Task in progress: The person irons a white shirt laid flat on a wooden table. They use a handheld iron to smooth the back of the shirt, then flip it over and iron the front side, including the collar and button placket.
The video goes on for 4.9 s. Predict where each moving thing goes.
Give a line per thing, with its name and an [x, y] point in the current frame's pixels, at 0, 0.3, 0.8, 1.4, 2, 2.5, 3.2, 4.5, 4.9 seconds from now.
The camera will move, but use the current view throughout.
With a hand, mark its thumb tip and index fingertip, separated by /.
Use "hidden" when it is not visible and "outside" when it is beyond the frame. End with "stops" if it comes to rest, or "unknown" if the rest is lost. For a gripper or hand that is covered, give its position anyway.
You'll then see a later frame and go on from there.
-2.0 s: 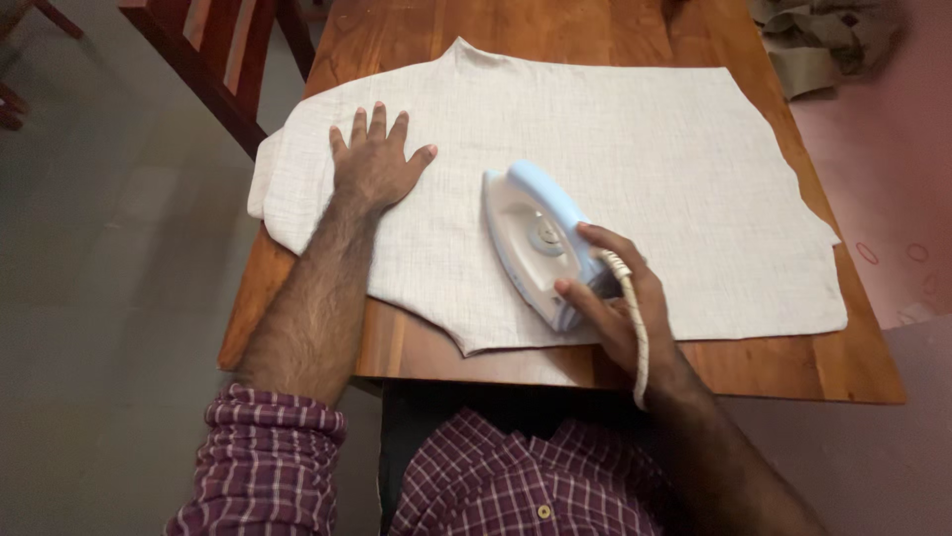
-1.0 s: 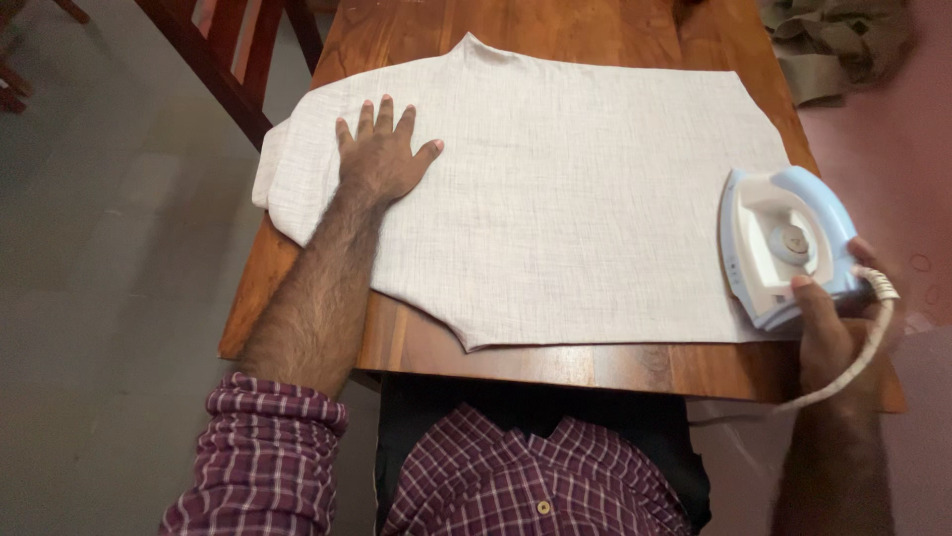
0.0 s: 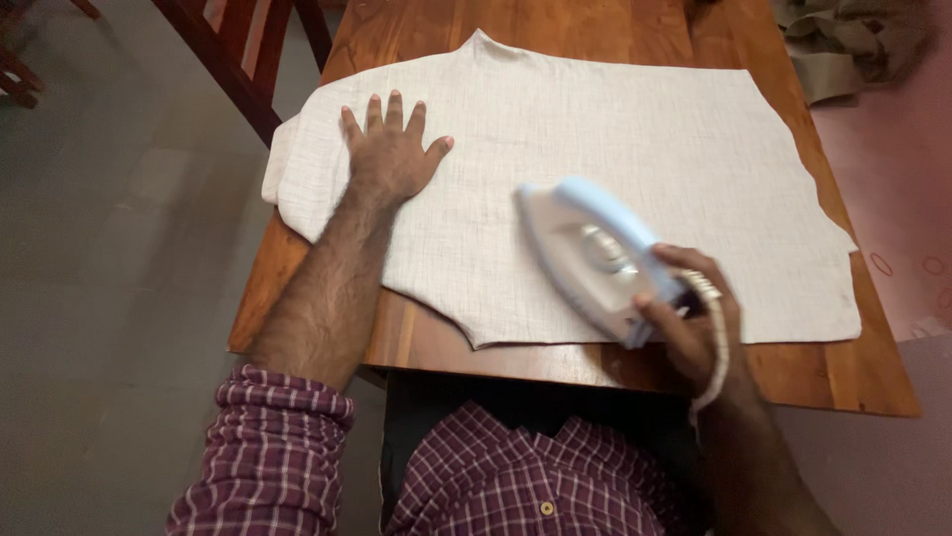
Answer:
blue and white iron: [595, 259] [550, 271] [638, 256] [789, 253] [831, 255] [837, 254] [557, 254] [814, 254] [830, 260]
left hand: [447, 141]/[416, 105] [447, 141]/[417, 105] [451, 140]/[417, 104] [468, 168]/[425, 109] [466, 166]/[426, 110] [467, 163]/[425, 109] [452, 145]/[425, 109] [465, 158]/[426, 109] [465, 157]/[426, 110]
right hand: [639, 303]/[649, 273] [599, 308]/[606, 256] [682, 290]/[700, 244] [822, 293]/[865, 259] [851, 293]/[897, 268] [855, 299]/[895, 276] [590, 305]/[610, 255] [832, 294]/[879, 271] [846, 307]/[894, 281]

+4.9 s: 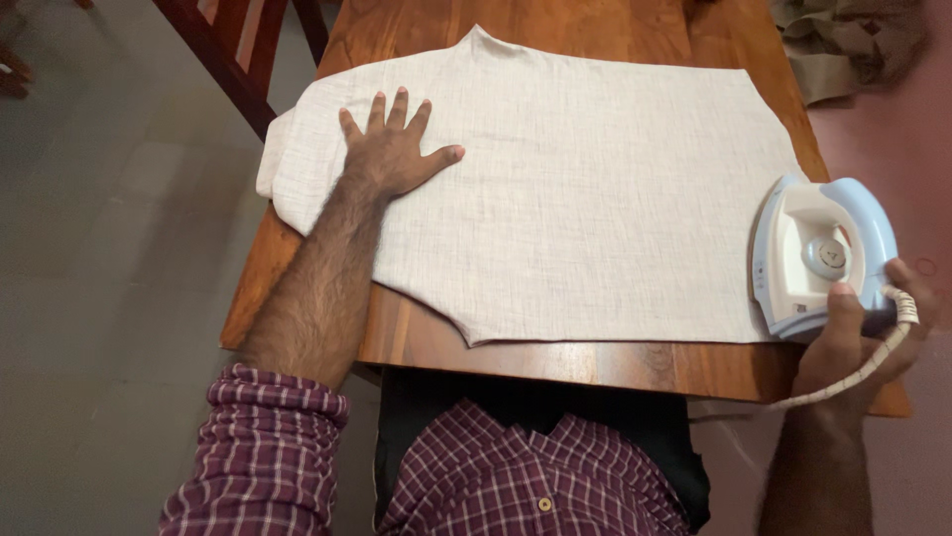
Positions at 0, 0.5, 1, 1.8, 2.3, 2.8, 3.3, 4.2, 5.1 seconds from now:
blue and white iron: [823, 256] [703, 240] [544, 252] [696, 221] [784, 228] [730, 241] [572, 258] [806, 253] [545, 243]
right hand: [839, 302]/[886, 277] [753, 286]/[773, 250] [575, 303]/[593, 252] [709, 258]/[747, 223] [802, 257]/[845, 228] [765, 287]/[793, 264] [609, 297]/[624, 253] [842, 288]/[882, 264] [581, 297]/[591, 243]

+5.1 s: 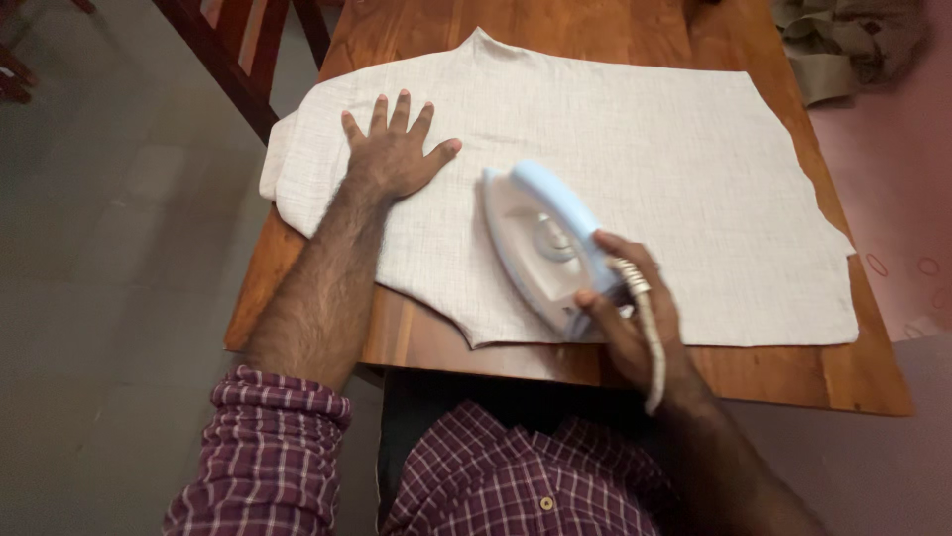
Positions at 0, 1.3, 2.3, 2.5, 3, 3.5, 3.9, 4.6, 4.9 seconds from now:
blue and white iron: [549, 244] [802, 244] [534, 184] [443, 199] [427, 211] [440, 238] [440, 226] [450, 193] [457, 220]
left hand: [457, 146]/[426, 107] [458, 150]/[423, 107] [319, 53]/[325, 44] [294, 55]/[319, 56] [308, 66]/[329, 65] [358, 82]/[363, 89] [385, 100]/[388, 114] [373, 123]/[370, 104] [372, 129]/[368, 107]
right hand: [585, 297]/[595, 245] [821, 284]/[875, 251] [595, 211]/[604, 151] [490, 220]/[489, 158] [490, 216]/[465, 165] [492, 233]/[471, 190] [474, 219]/[474, 178] [485, 210]/[488, 155] [509, 225]/[491, 172]

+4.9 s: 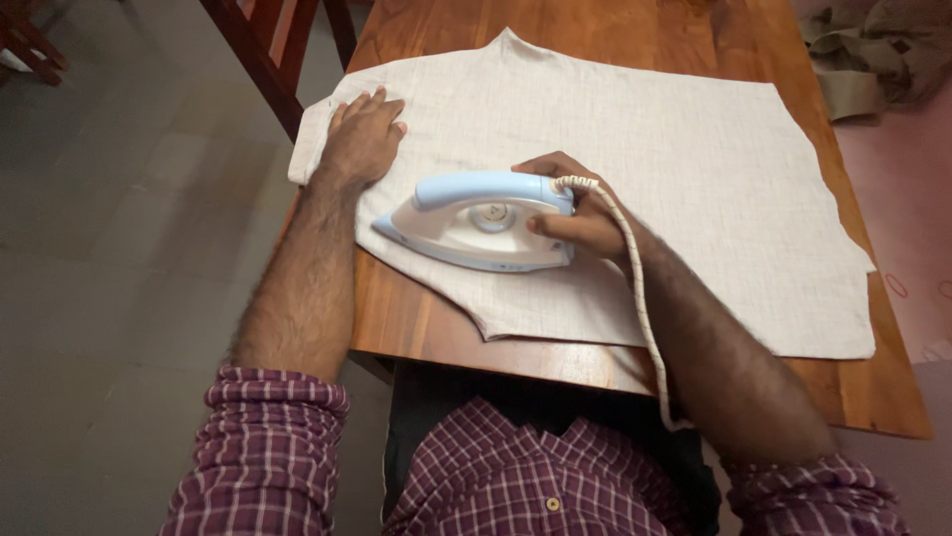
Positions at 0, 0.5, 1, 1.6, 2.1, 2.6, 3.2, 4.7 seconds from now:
blue and white iron: [482, 222] [486, 215] [500, 196] [515, 202] [541, 184] [557, 260] [572, 255] [842, 295]
left hand: [401, 126]/[397, 104] [412, 130]/[397, 99] [431, 146]/[397, 100] [434, 146]/[396, 97] [434, 145]/[397, 98] [428, 144]/[404, 100] [510, 178]/[501, 133] [490, 158]/[471, 122]
right hand: [534, 229]/[519, 176] [530, 219]/[526, 169] [542, 210]/[541, 158] [556, 212]/[558, 165] [575, 197]/[582, 150] [611, 267]/[601, 216] [618, 268]/[626, 218] [874, 320]/[913, 300]

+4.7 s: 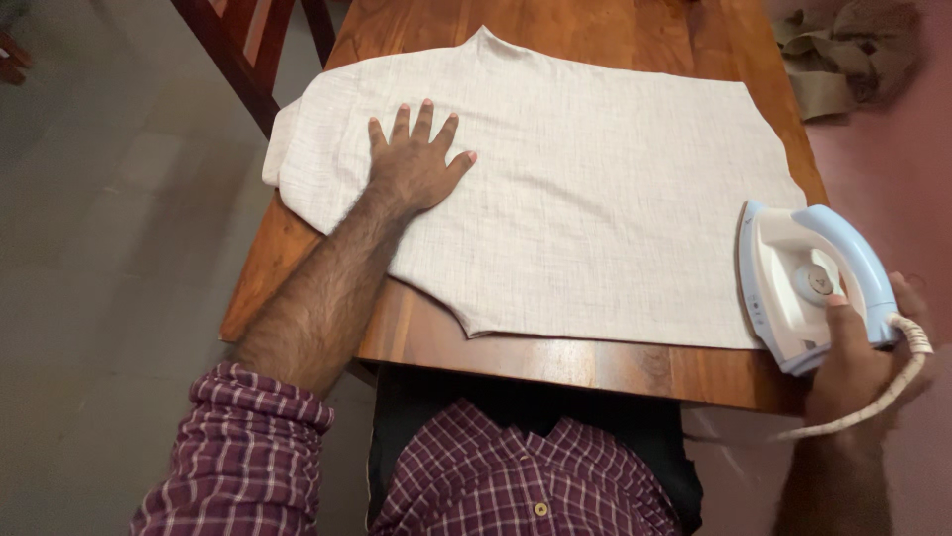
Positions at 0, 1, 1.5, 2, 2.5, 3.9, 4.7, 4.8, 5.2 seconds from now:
blue and white iron: [811, 284] [622, 261] [729, 274] [807, 283] [805, 291] [461, 108] [526, 97] [541, 97] [607, 103]
left hand: [470, 155]/[449, 120] [471, 158]/[448, 121] [483, 173]/[448, 122] [483, 173]/[448, 122] [483, 176]/[450, 126] [355, 76]/[329, 35] [426, 134]/[386, 89] stops
right hand: [841, 308]/[875, 288] [658, 278]/[679, 241] [763, 294]/[797, 260] [838, 302]/[887, 275] [819, 320]/[886, 287] [487, 78]/[480, 60] [556, 74]/[551, 54] [572, 75]/[568, 55] [641, 84]/[636, 65]

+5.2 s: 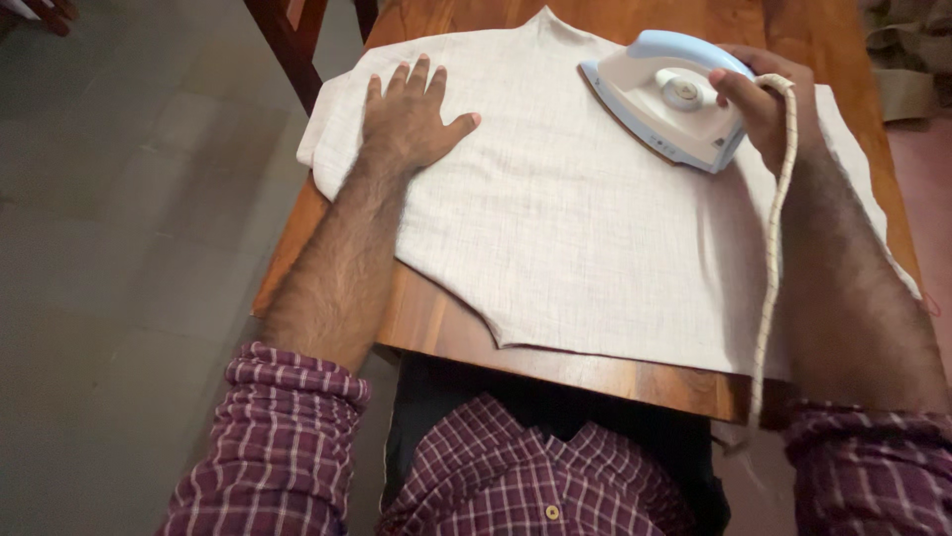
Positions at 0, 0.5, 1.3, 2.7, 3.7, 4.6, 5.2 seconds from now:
blue and white iron: [672, 98] [669, 101] [740, 112] [793, 127] [817, 126] [845, 118] [807, 123]
right hand: [715, 80]/[710, 59] [715, 84]/[709, 59] [787, 94]/[780, 72] [848, 110]/[845, 89] [867, 112]/[873, 91] [886, 125]/[904, 83] [846, 125]/[862, 88]

